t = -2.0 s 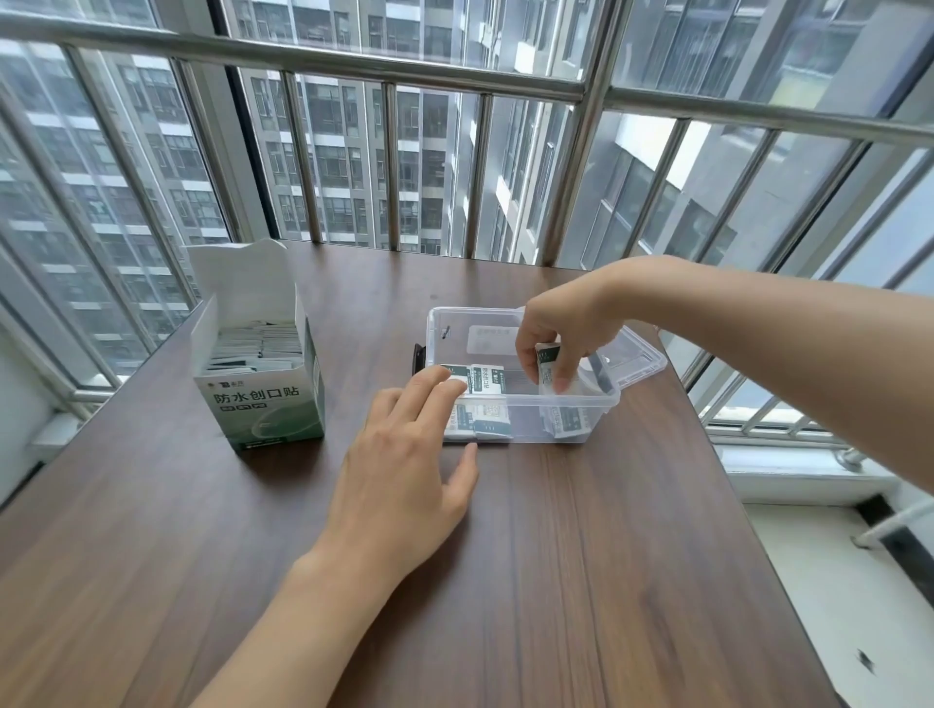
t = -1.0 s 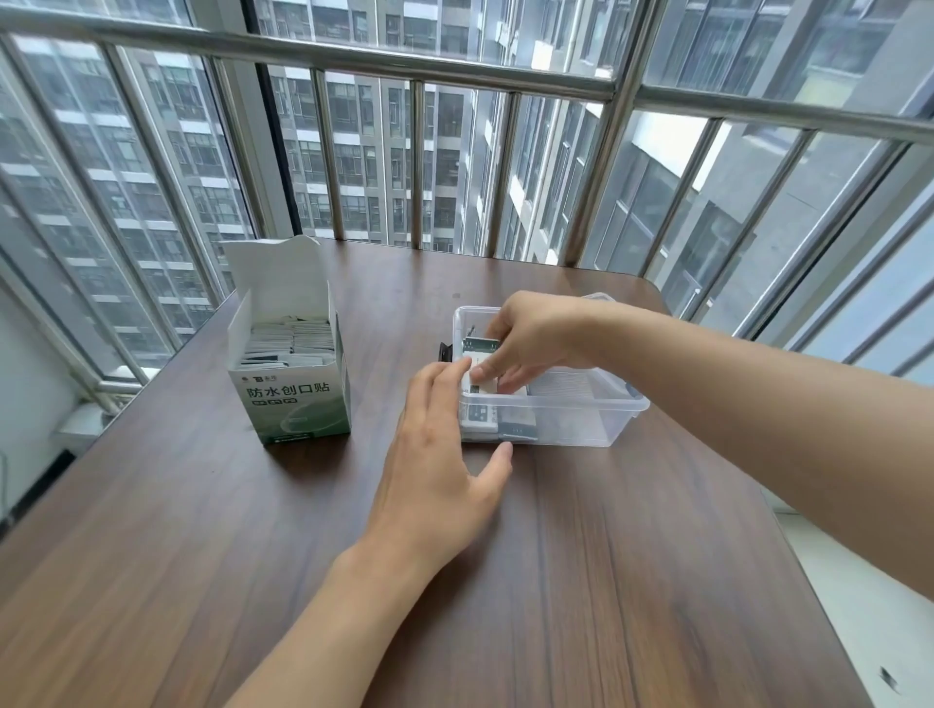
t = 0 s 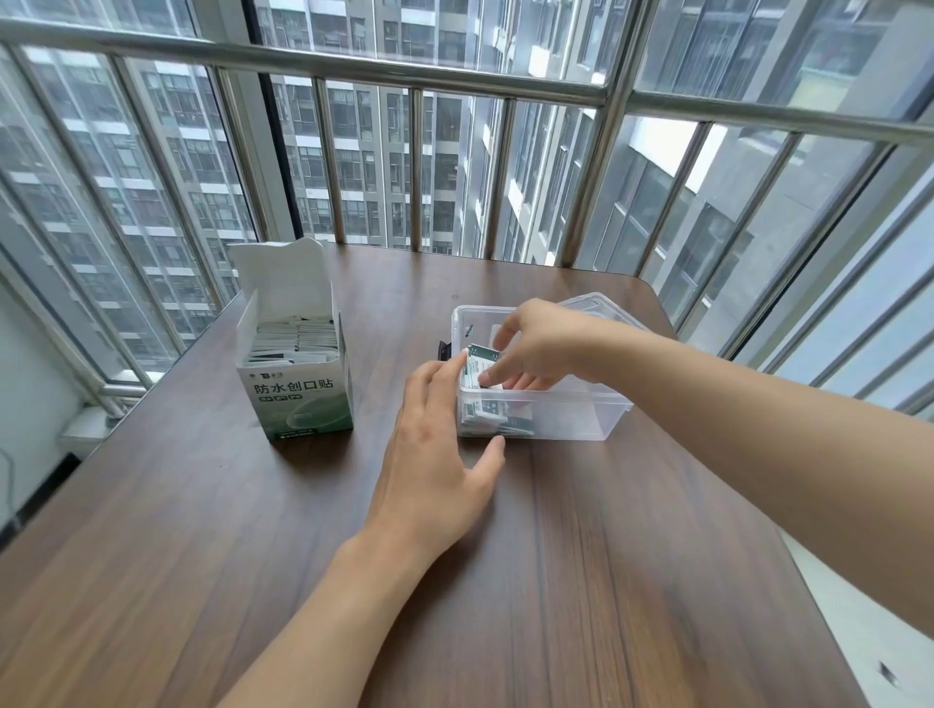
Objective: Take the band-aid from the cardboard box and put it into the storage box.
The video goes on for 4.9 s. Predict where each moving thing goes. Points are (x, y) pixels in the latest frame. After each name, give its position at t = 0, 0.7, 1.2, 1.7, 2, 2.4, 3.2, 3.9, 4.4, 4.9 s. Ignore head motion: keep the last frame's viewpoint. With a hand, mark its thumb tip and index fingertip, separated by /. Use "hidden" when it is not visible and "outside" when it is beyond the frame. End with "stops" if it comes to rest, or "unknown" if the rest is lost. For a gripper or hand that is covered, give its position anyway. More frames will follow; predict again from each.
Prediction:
thin bunch of wrapped band-aids: (480, 380) (473, 377) (475, 375) (504, 346) (523, 380) (511, 390) stops
left hand: (500, 438)/(468, 352) (501, 438)/(466, 353) (500, 439)/(467, 353) (498, 439)/(466, 353) (502, 440)/(469, 355) (500, 442)/(470, 355) (315, 319)/(260, 283) (237, 355)/(223, 383) (250, 358)/(240, 388) (246, 357)/(247, 382)
right hand: (476, 378)/(496, 358) (472, 371)/(482, 361) (484, 378)/(488, 352) (509, 349)/(514, 320) (523, 385)/(532, 367) (508, 391)/(531, 375) (388, 276)/(381, 265) (343, 291)/(309, 294) (337, 320)/(331, 321) (314, 350)/(329, 328)

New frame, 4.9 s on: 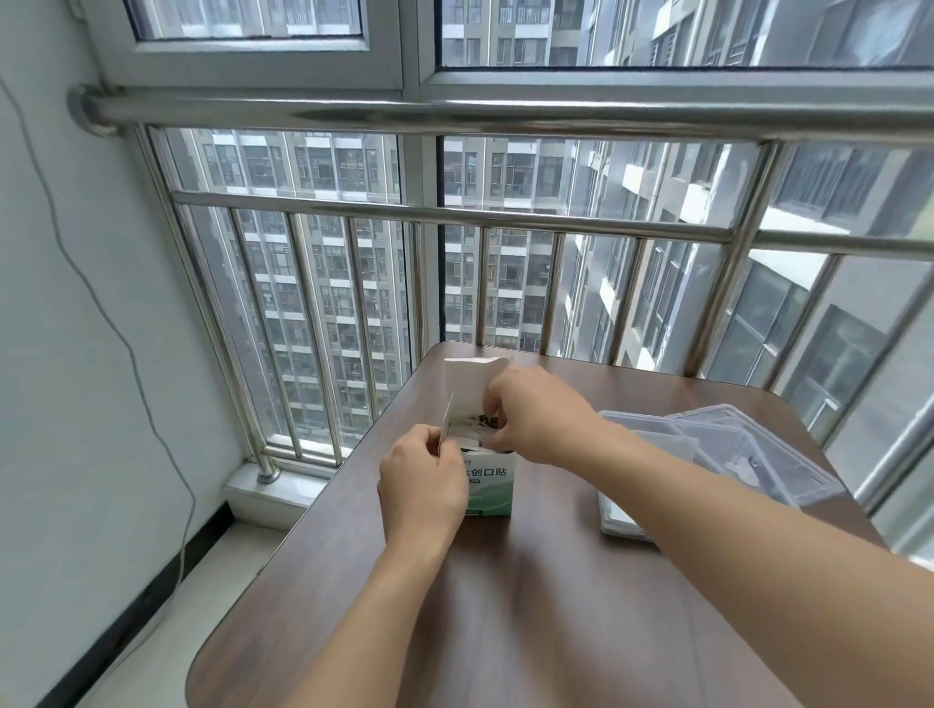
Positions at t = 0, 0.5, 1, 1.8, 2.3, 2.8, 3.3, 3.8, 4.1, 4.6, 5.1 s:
stack of white wrapped band-aids: hidden hidden hidden hidden (481, 418) (514, 409) (531, 387) (556, 362) (630, 439) (760, 524) (792, 532)
left hand: (440, 441)/(446, 461) (443, 440)/(450, 462) (445, 439)/(454, 454) (447, 434)/(458, 444) (464, 407)/(444, 412) (470, 411)/(443, 389) (530, 431)/(481, 363) (574, 399)/(540, 325) (639, 482)/(640, 458) (771, 528)/(744, 529) (813, 562)/(772, 532)
right hand: (488, 439)/(500, 422) (500, 427)/(502, 422) (496, 435)/(506, 427) (529, 417)/(518, 427) (498, 411)/(493, 410) (520, 379)/(545, 397) (540, 352)/(547, 371) (568, 335)/(562, 348) (604, 392)/(599, 393) (716, 423)/(660, 446) (753, 485)/(687, 466)

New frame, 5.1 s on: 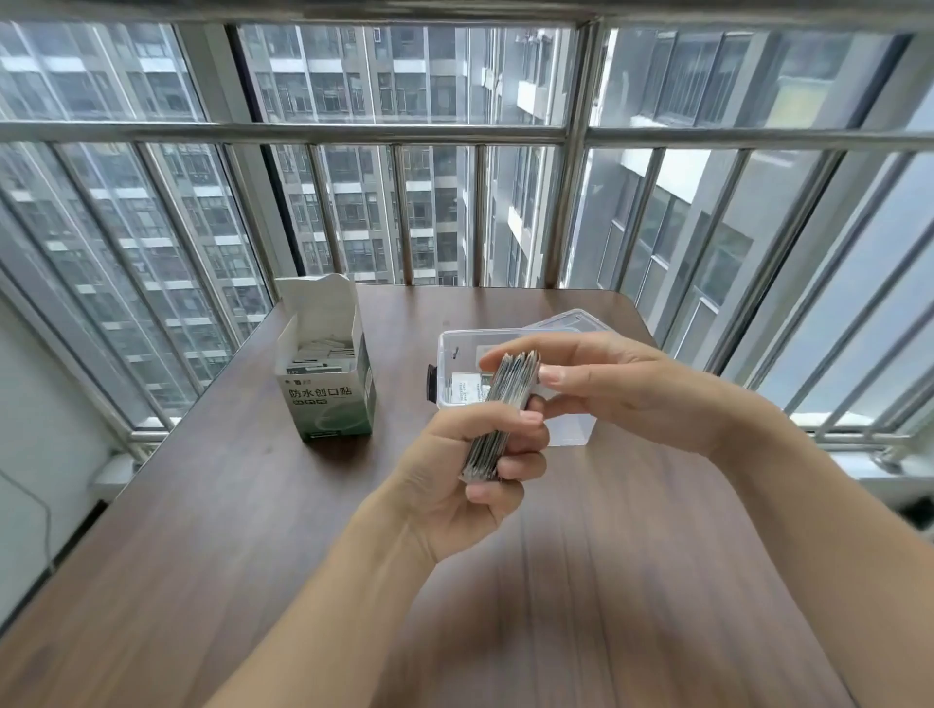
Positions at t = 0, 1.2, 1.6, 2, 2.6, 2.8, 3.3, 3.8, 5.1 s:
stack of white wrapped band-aids: (501, 413) (543, 353) (526, 308) (536, 354) (529, 401) stops
left hand: (560, 437)/(545, 417) (574, 403)/(568, 379) (563, 346)/(553, 326) (479, 368)/(474, 368) (517, 415)/(483, 411) (519, 420)/(481, 410) (515, 418)/(494, 384) (268, 302)/(217, 266) (356, 435)/(336, 369)
right hand: (534, 376)/(484, 370) (552, 356)/(528, 336) (536, 311)/(518, 304) (542, 351)/(537, 343) (534, 402)/(523, 394) (538, 398)/(527, 391) (537, 381)/(521, 355) (324, 300)/(306, 310) (321, 372)/(324, 382)

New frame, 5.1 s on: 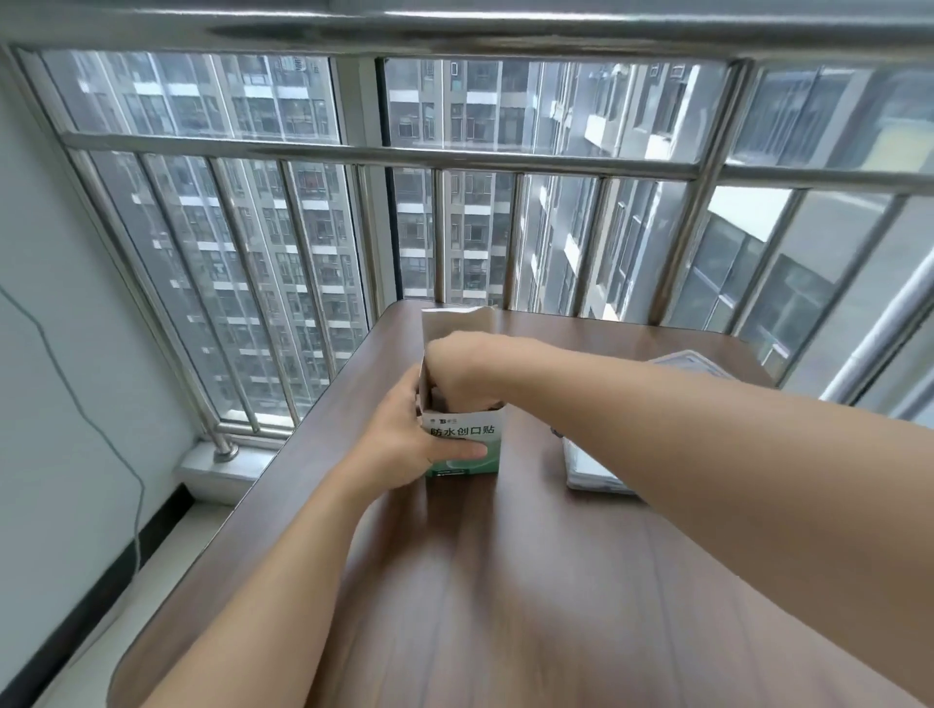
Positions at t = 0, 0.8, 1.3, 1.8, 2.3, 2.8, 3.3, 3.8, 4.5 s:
stack of green and white wrapped band-aids: hidden hidden (467, 397) (479, 357) (487, 351) (492, 345) (481, 303) (584, 398) (648, 466)
left hand: (476, 460)/(457, 389) (482, 463)/(462, 395) (489, 462)/(464, 394) (477, 454)/(445, 383) (520, 402)/(452, 293) (497, 379)/(488, 339) (511, 329)/(519, 311) (593, 397)/(605, 381) (645, 417)/(661, 412)
right hand: (449, 392)/(458, 403) (435, 401)/(446, 411) (474, 391)/(468, 406) (484, 333)/(490, 336) (501, 335)/(497, 329) (496, 337)/(500, 316) (535, 327)/(532, 321) (671, 343)/(664, 335) (660, 470)/(656, 426)

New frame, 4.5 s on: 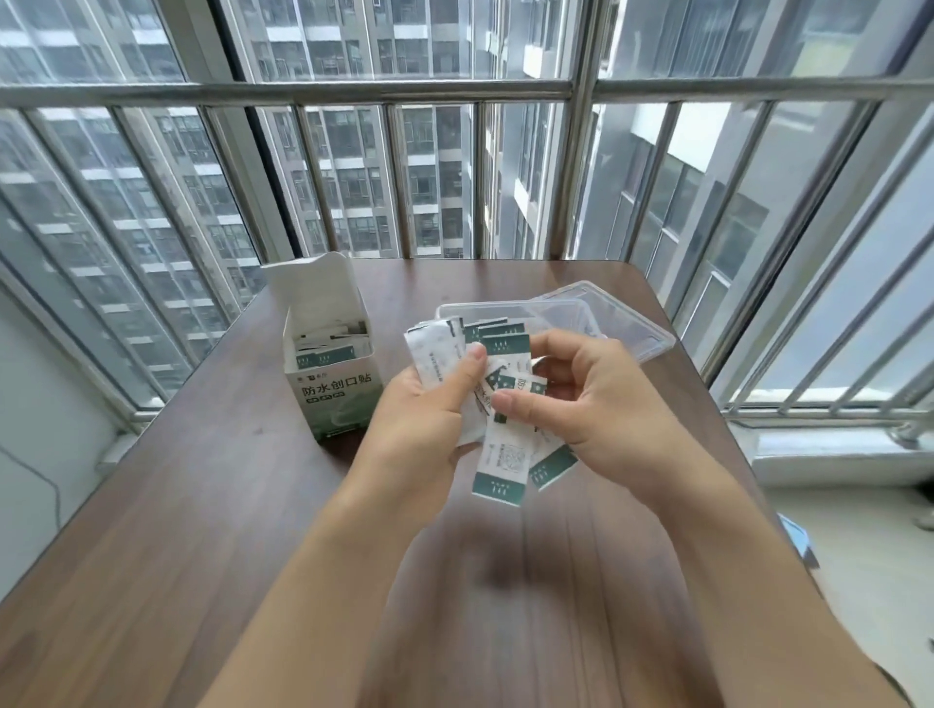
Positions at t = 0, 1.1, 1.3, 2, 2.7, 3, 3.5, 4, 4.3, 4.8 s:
stack of green and white wrapped band-aids: (489, 397) (570, 386) (574, 375) (553, 367) (537, 345) (535, 331) (528, 281) (572, 329) (571, 367) (575, 375)
left hand: (482, 349)/(505, 343) (570, 449)/(608, 399) (578, 442)/(598, 412) (592, 388)/(587, 381) (533, 377)/(540, 345) (536, 346)/(528, 328) (559, 323)/(548, 296) (512, 337)/(508, 345) (516, 353)/(495, 383) (543, 349)/(508, 387)
right hand: (494, 400)/(495, 357) (525, 367)/(534, 349) (560, 343)/(546, 320) (587, 296)/(521, 327) (538, 331)/(520, 315) (516, 295)/(522, 319) (529, 290)/(521, 284) (560, 319)/(573, 309) (567, 351)/(565, 342) (561, 360)/(559, 348)

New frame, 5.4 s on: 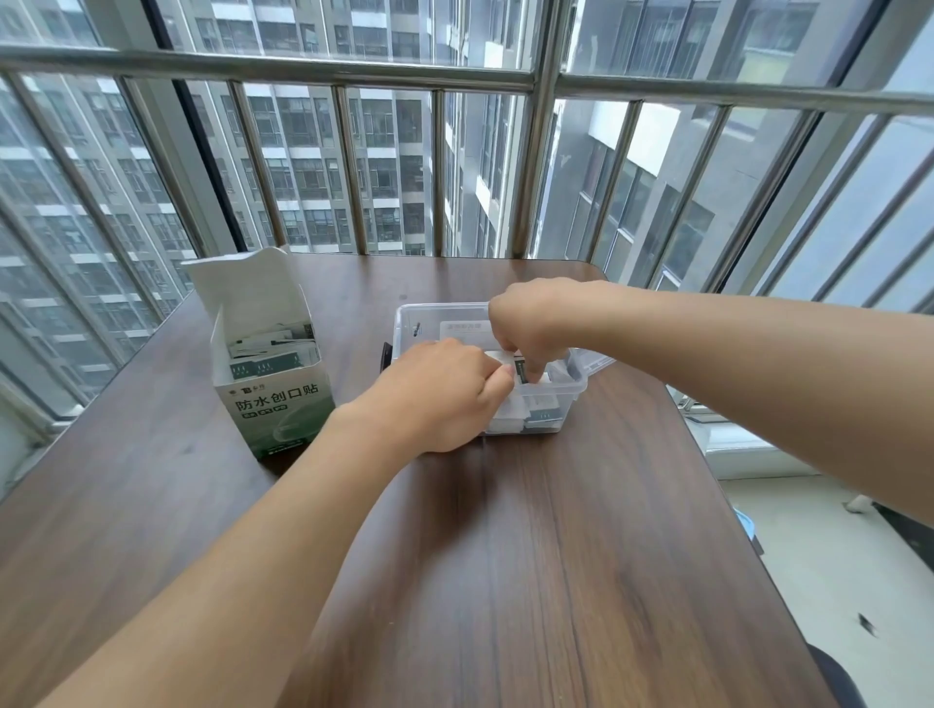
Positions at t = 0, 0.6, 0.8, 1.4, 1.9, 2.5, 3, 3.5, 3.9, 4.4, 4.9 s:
stack of green and white wrapped band-aids: (540, 390) (517, 402) stops
fanned bunch of white wrapped band-aids: hidden hidden hidden hidden hidden (280, 378) (260, 342) (365, 349) (413, 491) (436, 495) (438, 519)
left hand: (509, 357)/(470, 400) (144, 279)/(129, 240) (272, 387)/(175, 293) (319, 428)/(255, 373) (314, 434)/(260, 354) (317, 434)/(268, 354) (308, 432)/(251, 371) (198, 348)/(116, 301) (420, 482)/(430, 469) (421, 495)/(439, 460) (420, 472)/(458, 467)
right hand: (533, 379)/(534, 350) (306, 259)/(282, 244) (295, 317)/(294, 325) (288, 344)/(262, 366) (286, 357)/(276, 369) (256, 378)/(273, 394) (251, 324)/(277, 320) (378, 317)/(379, 328) (392, 440)/(413, 427) (453, 485)/(443, 466) (434, 506)/(431, 499)

